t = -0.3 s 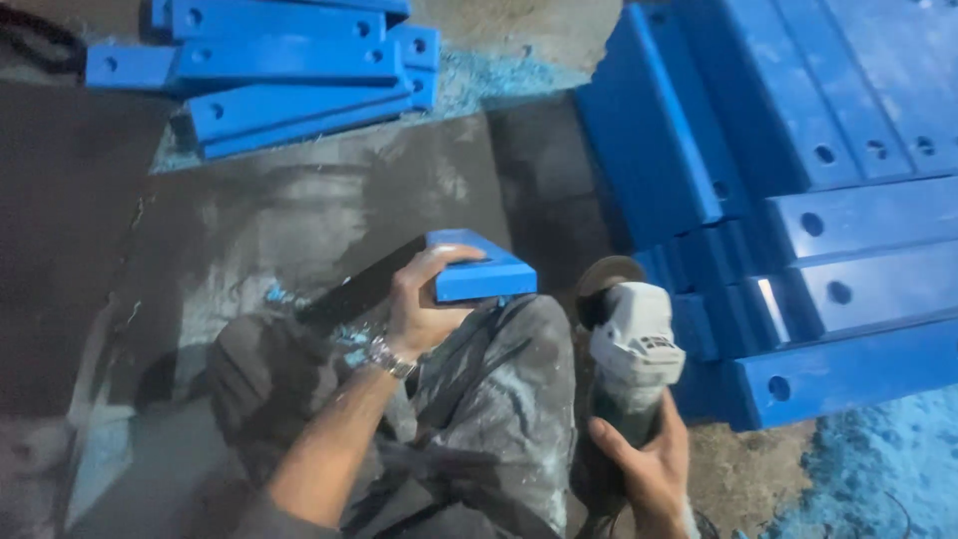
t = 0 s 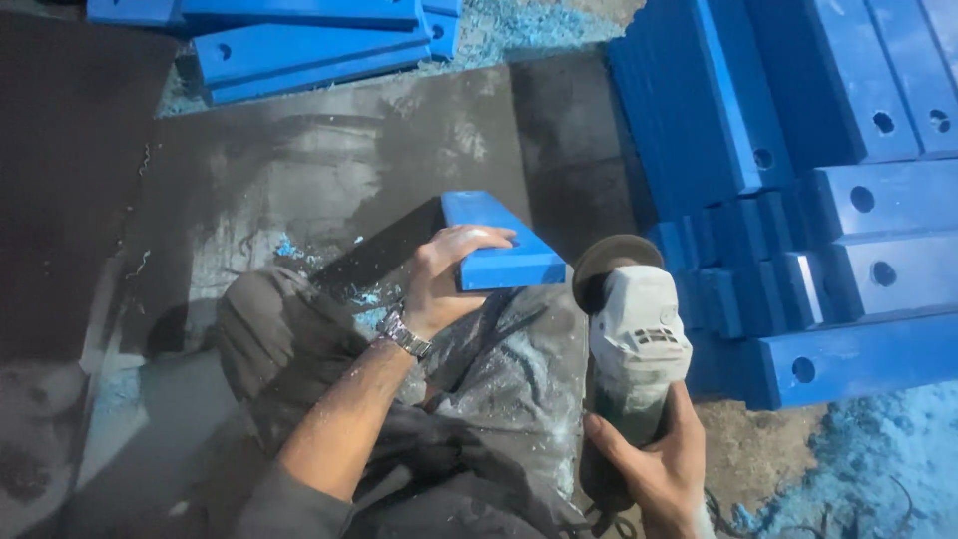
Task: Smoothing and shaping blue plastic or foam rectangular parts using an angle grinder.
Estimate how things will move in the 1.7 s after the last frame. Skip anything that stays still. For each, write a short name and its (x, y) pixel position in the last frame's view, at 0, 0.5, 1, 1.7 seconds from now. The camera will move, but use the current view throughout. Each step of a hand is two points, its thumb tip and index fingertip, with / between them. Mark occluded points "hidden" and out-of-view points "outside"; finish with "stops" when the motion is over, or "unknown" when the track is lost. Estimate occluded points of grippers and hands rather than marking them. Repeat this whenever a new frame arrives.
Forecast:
right hand: (592, 419)/(628, 368) (578, 414)/(618, 361) (537, 426)/(578, 362) (544, 424)/(593, 365)

